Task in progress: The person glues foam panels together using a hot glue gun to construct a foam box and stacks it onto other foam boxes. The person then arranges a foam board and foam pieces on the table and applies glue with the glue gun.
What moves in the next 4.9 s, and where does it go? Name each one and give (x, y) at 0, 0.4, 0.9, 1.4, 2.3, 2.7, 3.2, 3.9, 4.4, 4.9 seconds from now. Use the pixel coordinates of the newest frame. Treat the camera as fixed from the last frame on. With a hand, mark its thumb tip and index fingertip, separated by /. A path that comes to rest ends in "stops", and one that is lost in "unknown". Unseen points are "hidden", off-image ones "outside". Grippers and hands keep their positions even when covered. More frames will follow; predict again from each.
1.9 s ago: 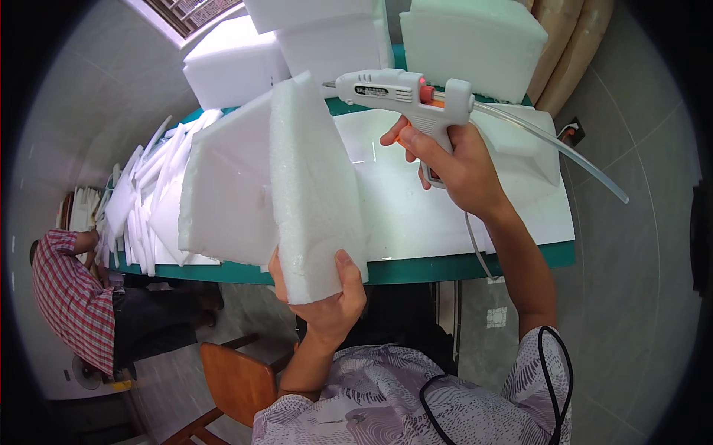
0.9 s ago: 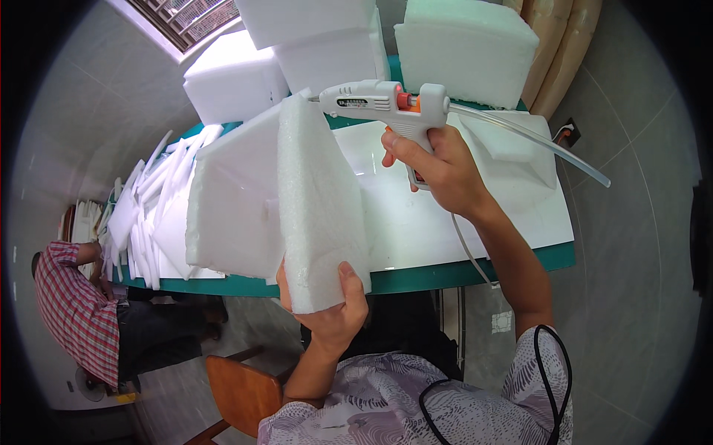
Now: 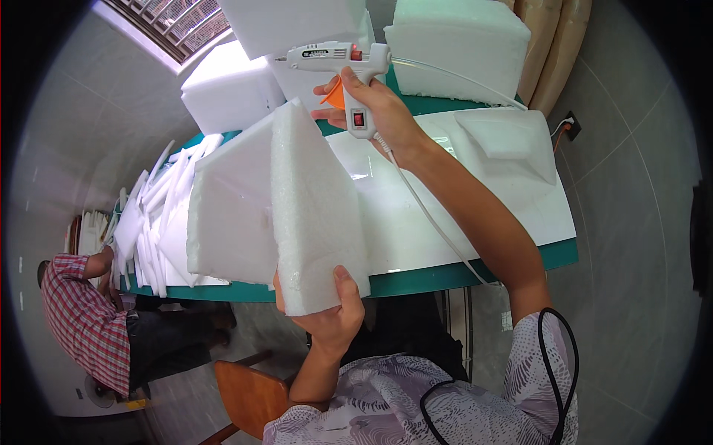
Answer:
white hot glue gun: (345, 65) (348, 68) (344, 72) (341, 72) (341, 73) (345, 73) (345, 75) (365, 129) (358, 132) (362, 134)
right hand: (346, 67)/(325, 78) (349, 69)/(329, 86) (345, 74)/(324, 92) (340, 77)/(320, 94) (341, 81)/(321, 92) (345, 80)/(323, 89) (343, 84)/(322, 90) (359, 132)/(354, 143) (350, 138)/(348, 143) (354, 142)/(351, 145)

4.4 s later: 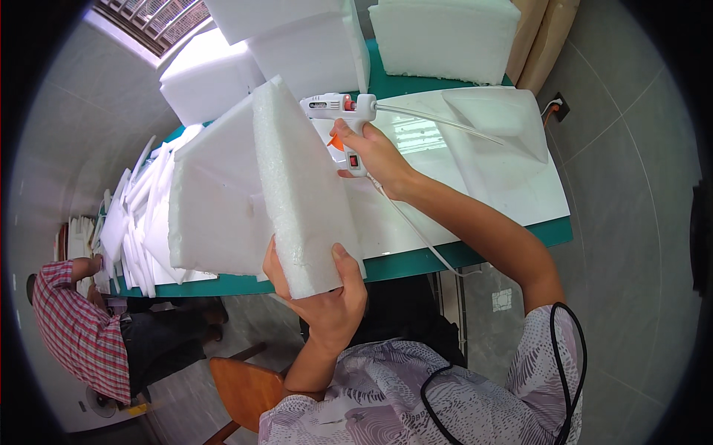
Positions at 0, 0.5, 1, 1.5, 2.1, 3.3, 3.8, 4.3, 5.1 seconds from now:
white hot glue gun: (344, 113) (348, 115) (353, 91) (354, 54) (361, 49) (369, 92) (370, 92) (378, 86) (374, 92)
open, partly built white foam box: (264, 191) (267, 190) (263, 191) (248, 202) (248, 202) hidden (263, 199) (261, 193) (264, 192)
left hand: (334, 252)/(281, 240) (340, 251)/(289, 239) (344, 249)/(291, 238) (357, 274)/(252, 251) (239, 117)/(235, 71) unknown
right hand: (336, 119)/(334, 125) (340, 123)/(336, 127) (348, 103)/(340, 113) (343, 66)/(332, 72) (359, 61)/(344, 70) (369, 116)/(363, 118) (369, 115)/(366, 123) (381, 108)/(370, 121) (378, 115)/(369, 130)

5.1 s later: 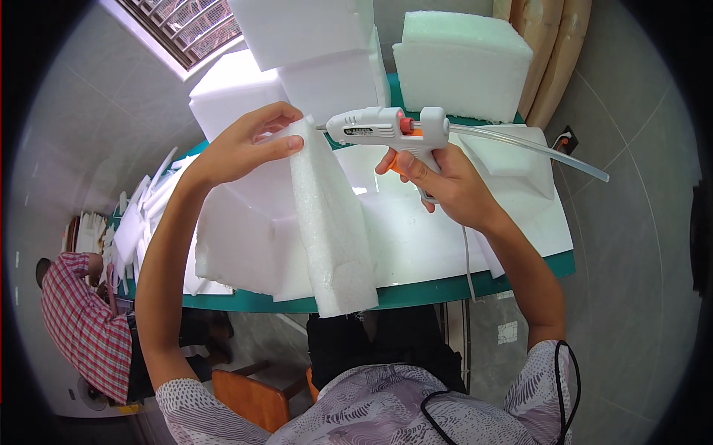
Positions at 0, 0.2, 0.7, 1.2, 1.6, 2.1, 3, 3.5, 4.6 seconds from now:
white hot glue gun: (393, 131) (390, 131) (386, 129) (392, 130) (389, 126) (385, 120) (417, 128) (426, 121) (372, 123)
left hand: (303, 146)/(299, 125) (301, 146)/(300, 124) (300, 144)/(298, 123) (302, 144)/(301, 123) (302, 143)/(303, 122) (297, 134)/(301, 117) (255, 111)/(266, 85) (200, 148)/(196, 122) (141, 225)/(126, 209)

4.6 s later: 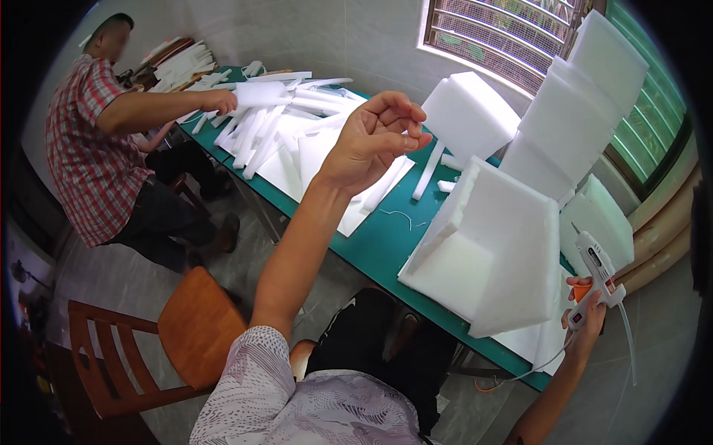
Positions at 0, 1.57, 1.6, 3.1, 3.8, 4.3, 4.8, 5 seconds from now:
white hot glue gun: (599, 276) (611, 361) (610, 365) (443, 313) (448, 326) (457, 334) (459, 338) (461, 339)
square white foam panel: (315, 152) (294, 159) (293, 161) (293, 276) (291, 279) (295, 281) stops
left hand: (410, 145)/(406, 108) (276, 181)/(261, 161) (275, 186)/(261, 165) (286, 247)/(294, 256) (286, 250)/(293, 260) (290, 252)/(298, 262) stops
right hand: (598, 286)/(584, 277) (603, 387)/(593, 362) (602, 392)/(592, 366) (428, 324)/(429, 325) (433, 334)/(434, 330) (445, 340)/(440, 342) (447, 344)/(443, 348) (448, 346)/(446, 346)

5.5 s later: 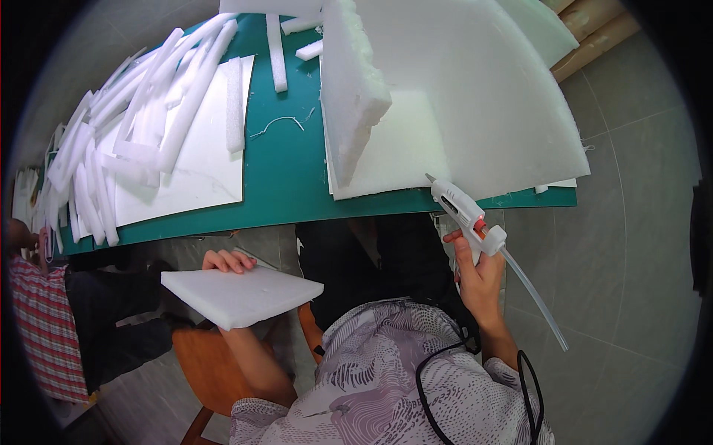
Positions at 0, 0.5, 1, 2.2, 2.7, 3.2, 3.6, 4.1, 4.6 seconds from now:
white hot glue gun: (468, 219) (466, 222) (480, 229) (540, 259) (613, 122) (543, 118) (552, 125) (552, 125) hidden
square white foam panel: (239, 296) (241, 296) (247, 290) (247, 282) (253, 274) (266, 268) (301, 301) (470, 289) (417, 119)
left hand: (209, 272)/(225, 272) (210, 272)/(226, 271) (217, 267)/(229, 268) (241, 279)/(233, 260) (250, 280)/(236, 257) (264, 278)/(245, 255) (261, 285)/(263, 274) (392, 302)/(382, 272) (311, 202)/(281, 169)
right hand: (458, 238)/(453, 233) (453, 242)/(456, 238) (466, 246)/(466, 230) (530, 291)/(514, 246) (599, 128)/(603, 125) (539, 134)/(544, 120) (599, 174)/(608, 154) (526, 289)/(521, 263) (481, 109)/(465, 69)

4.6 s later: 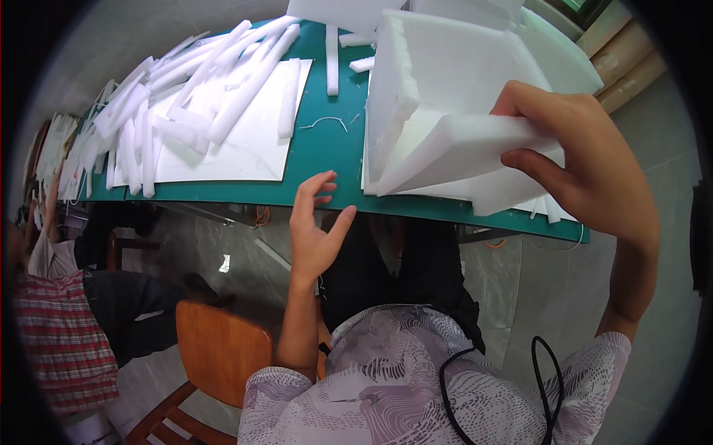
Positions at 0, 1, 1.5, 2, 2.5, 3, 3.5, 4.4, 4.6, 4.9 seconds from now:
open, partly built white foam box: (457, 89) (447, 107) (465, 112) (474, 111) (472, 113) (476, 116) (481, 117) (494, 124) stops
square white foam panel: (462, 154) (435, 159) (443, 162) (448, 164) (444, 164) (439, 164) (439, 163) (443, 167) stops
left hand: (350, 208)/(330, 173) (381, 200)/(368, 167) (382, 190)/(370, 159) (389, 172)/(374, 149) (385, 174)/(374, 154) (385, 177)/(377, 163) (395, 178)/(370, 130) (410, 168)/(398, 107) (409, 162)/(422, 116) (400, 161)/(412, 115)
right hand: (517, 154)/(509, 117) (486, 154)/(480, 126) (491, 157)/(483, 126) (490, 159)/(487, 132) (482, 153)/(483, 132) (488, 148)/(480, 133) (488, 147)/(481, 132) (488, 145)/(476, 132) (479, 147)/(469, 130) (486, 153)/(474, 137)

